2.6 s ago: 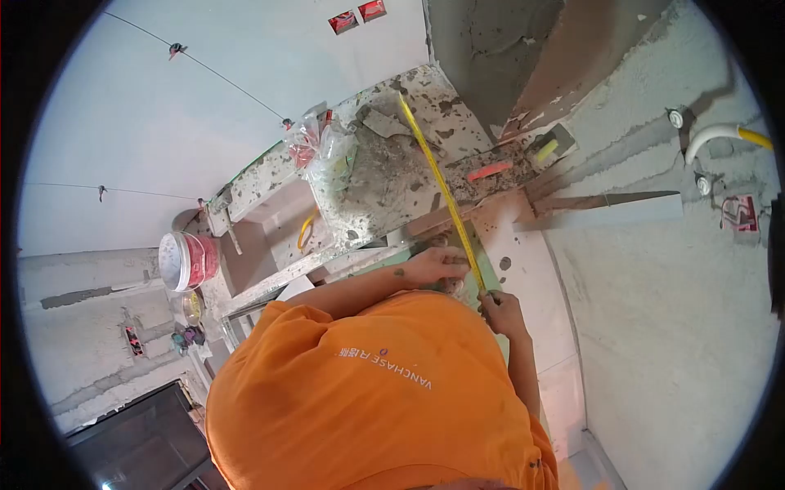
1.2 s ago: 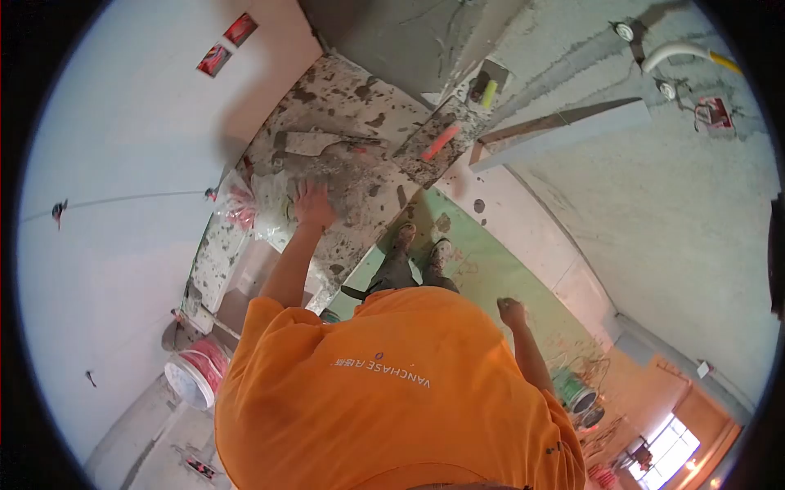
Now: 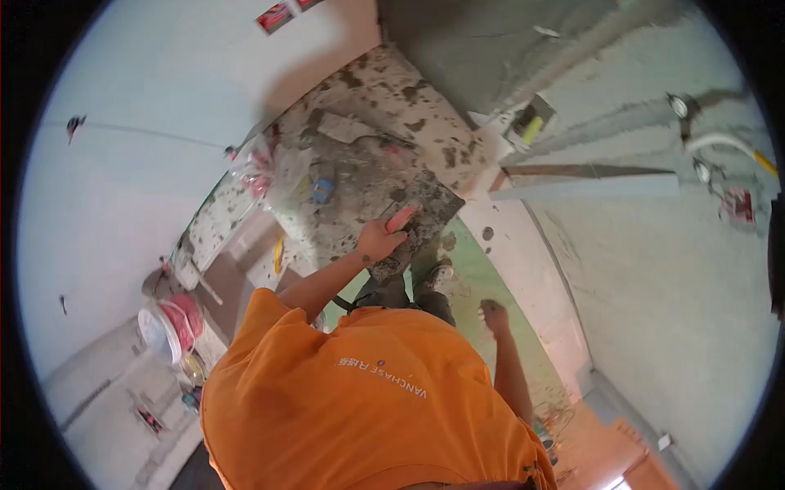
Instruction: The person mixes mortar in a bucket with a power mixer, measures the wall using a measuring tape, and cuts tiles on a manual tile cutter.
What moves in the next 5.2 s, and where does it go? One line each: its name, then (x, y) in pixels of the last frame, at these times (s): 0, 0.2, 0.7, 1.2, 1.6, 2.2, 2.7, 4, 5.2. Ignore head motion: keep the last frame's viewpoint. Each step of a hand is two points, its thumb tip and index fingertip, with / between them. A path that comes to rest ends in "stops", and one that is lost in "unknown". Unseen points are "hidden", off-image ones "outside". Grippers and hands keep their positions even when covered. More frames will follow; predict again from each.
large red-handled trowel: (408, 220) (396, 231) (324, 316) (285, 344) (243, 374) (215, 374) (221, 379) (221, 379) hidden
small yellow-handled trowel: (530, 125) (530, 125) (524, 123) (465, 213) (275, 339) (221, 351) (221, 349) hidden hidden
left hand: (403, 237)/(395, 224) (389, 253)/(381, 240) (334, 332)/(323, 333) (294, 349)/(292, 350) (245, 372)/(250, 373) (217, 373)/(218, 372) (295, 378)/(294, 375) (470, 457)/(473, 452) (541, 418)/(546, 406)
right hand: (483, 302)/(482, 304) (510, 215)/(507, 211) (524, 132)/(517, 131) (477, 226)/(472, 224) (292, 339)/(296, 336) (229, 346)/(224, 341) (330, 333)/(335, 324) (369, 415)/(368, 411) (509, 485)/(506, 483)

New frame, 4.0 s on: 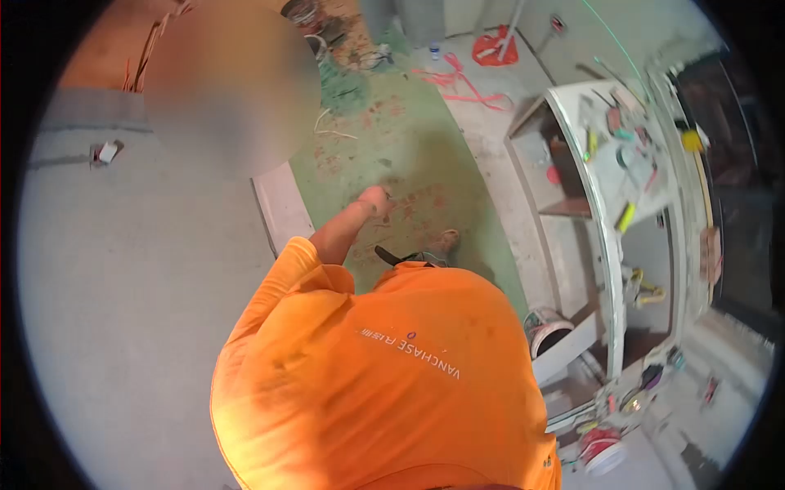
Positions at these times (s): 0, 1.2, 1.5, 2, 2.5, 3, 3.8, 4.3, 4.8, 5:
left hand: (395, 206)/(389, 204) (289, 188)/(286, 198) (219, 143)/(221, 150) (215, 137)/(218, 144) (200, 95)/(202, 100) (193, 72)/(193, 79) (152, 67)/(146, 74) (147, 75)/(144, 83) (150, 78)/(147, 83) (150, 73)/(147, 77)
right hand: (511, 323)/(511, 327) (333, 31)/(339, 34) (320, 49)/(328, 50) (255, 34)/(258, 35) (268, 25)/(273, 25) (246, 8)/(251, 8) (219, 9)/(220, 9) (179, 15)/(182, 14) (136, 60)/(137, 62) (141, 70)/(142, 72)

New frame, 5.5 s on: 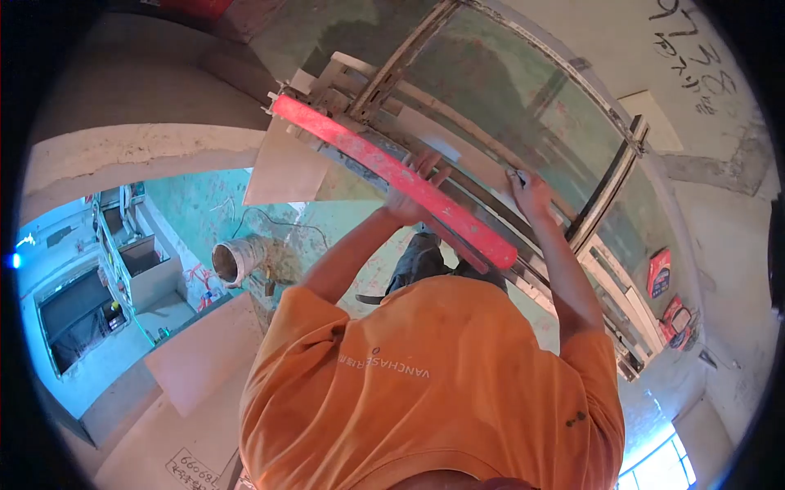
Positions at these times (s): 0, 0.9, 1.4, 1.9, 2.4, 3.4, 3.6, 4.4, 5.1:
wide long tile offcut: (451, 149) (470, 152) stops
narrow white tile strip: hidden hidden hidden hidden (593, 124) (302, 247) (298, 222) (302, 192) (298, 200)
red tile cutter lever: (399, 175) (399, 175) (399, 175) (399, 175) (399, 175) (399, 175) (377, 150) (384, 161) (358, 162)
left hand: (443, 198)/(447, 173) (466, 253)/(473, 238) (464, 268)/(468, 254) (455, 281)/(455, 267) (273, 346)/(220, 309) (309, 248)/(298, 235) (308, 224)/(296, 212) (311, 194)/(299, 181) (313, 191)/(302, 179)
right hand: (513, 176)/(518, 174) (649, 254)/(658, 258) (626, 300)/(633, 299) (668, 281)/(666, 276) (538, 158)/(578, 120) (464, 212)/(469, 189) (470, 222)/(476, 203) (475, 241)/(478, 205) (475, 253)/(472, 208)

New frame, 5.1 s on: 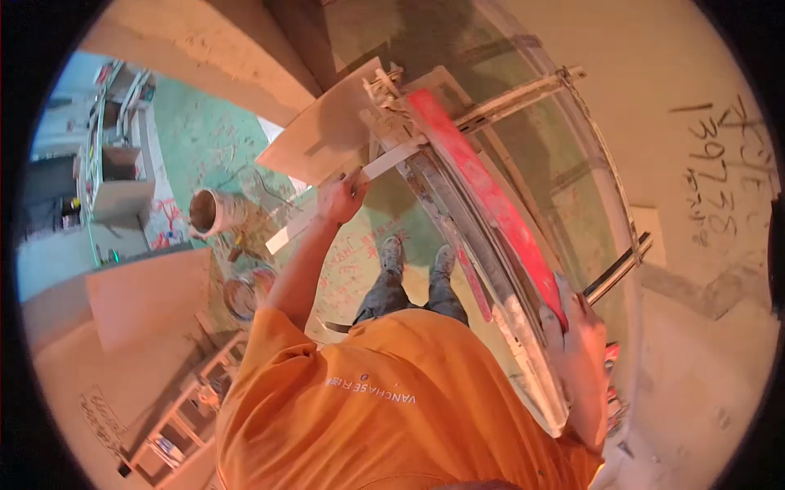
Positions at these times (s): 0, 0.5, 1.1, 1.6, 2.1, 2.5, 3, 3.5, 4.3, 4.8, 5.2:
narrow white tile strip: (346, 187) (338, 195) (338, 196) (344, 192) (368, 173) (368, 170) (375, 169) (363, 173) (352, 187) stops
red tile cutter lever: (493, 200) (491, 210) (481, 194) (469, 187) (472, 181) (472, 181) (472, 181) (472, 181) (487, 203) stops
small cut tile piece: hidden hidden hidden hidden hidden (467, 110) (459, 93) (448, 96) stops
left hand: (367, 186)/(358, 169) (366, 187)/(357, 170) (366, 185)/(357, 167) (366, 188)/(357, 169) (381, 179)/(372, 161) (389, 174)/(376, 157) (396, 171)/(383, 151) stops
right hand: (551, 314)/(564, 279) (549, 325)/(559, 297) (533, 301)/(541, 276) (530, 286)/(536, 264) (462, 131)/(460, 113) (481, 119)/(475, 106) (464, 105)/(462, 88) (530, 251)/(529, 234) (550, 321)/(555, 297) (553, 320)/(559, 294) (551, 316)/(556, 288)

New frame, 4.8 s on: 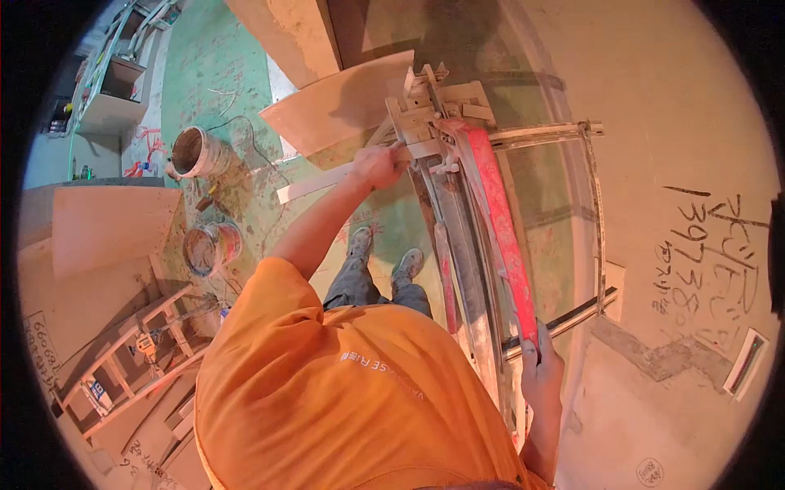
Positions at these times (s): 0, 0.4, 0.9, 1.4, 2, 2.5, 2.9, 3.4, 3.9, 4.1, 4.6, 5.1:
narrow white tile strip: (358, 169) (357, 168) (356, 169) (360, 168) (349, 198) (350, 200) (295, 238) (319, 216) (370, 160) (386, 156) (390, 156) (377, 163)
red tile cutter lever: (504, 227) (505, 227) (497, 222) (487, 212) (485, 191) (481, 190) (481, 190) (481, 190) (481, 190) (481, 190) (479, 181) (490, 217)
small cut tile piece: hidden hidden hidden hidden (440, 160) (440, 160) (440, 160) (470, 149) (488, 115) hidden hidden hidden
left hand: (406, 165)/(403, 145) (406, 164)/(402, 146) (406, 165)/(402, 145) (406, 166)/(403, 147) (390, 196)/(386, 175) (394, 199)/(390, 175) (325, 242)/(308, 228) (330, 230)/(322, 213) (385, 173)/(385, 153) (398, 167)/(398, 147) (402, 166)/(403, 144) (401, 164)/(404, 142)
right hand: (529, 345)/(539, 322) (529, 341)/(538, 317) (518, 334)/(527, 315) (503, 315)/(514, 296) (509, 296)/(516, 279) (519, 220)/(519, 217) (457, 156)/(452, 142) (482, 156)/(474, 141) (491, 125)/(492, 109) (512, 157)/(517, 139) (514, 284)/(520, 264) (517, 331)/(531, 308)

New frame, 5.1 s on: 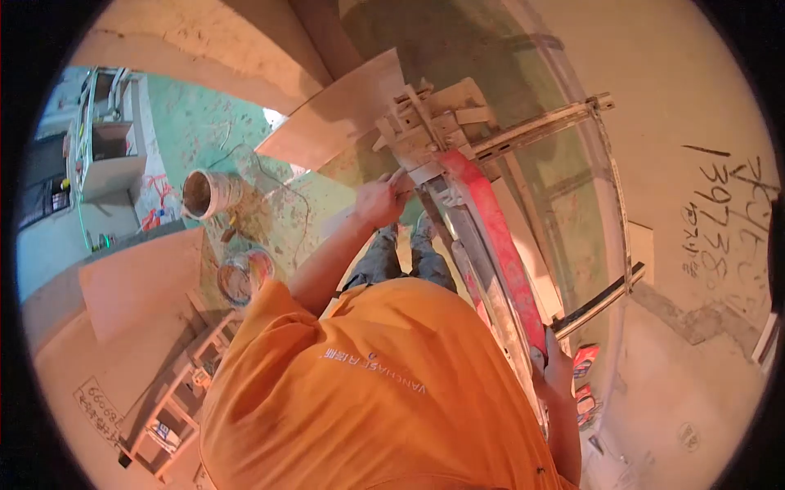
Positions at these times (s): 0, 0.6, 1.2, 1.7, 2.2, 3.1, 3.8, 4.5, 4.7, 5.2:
narrow white tile strip: (381, 196) (380, 197) (378, 199) (380, 198) (395, 187) (401, 184) (411, 179) (394, 190) stops
red tile cutter lever: (500, 245) (498, 232) (496, 227) (486, 212) (479, 217) (479, 217) (481, 221) (503, 238) (501, 225) (504, 228)
small cut tile piece: hidden hidden hidden hidden (470, 154) (471, 111) stops
left hand: (406, 192)/(404, 168) (407, 192)/(404, 167) (405, 192)/(402, 169) (406, 195)/(401, 171) (402, 198)/(395, 180) (411, 191)/(403, 173) (421, 188)/(402, 184) stops
right hand: (534, 351)/(548, 326) (534, 343)/(549, 316) (525, 332)/(541, 307) (521, 316)/(532, 297) (480, 171)/(481, 149) (482, 123)/(478, 103) (521, 292)/(526, 274) (524, 334)/(540, 310) (522, 327)/(538, 303) (520, 321)/(540, 296)

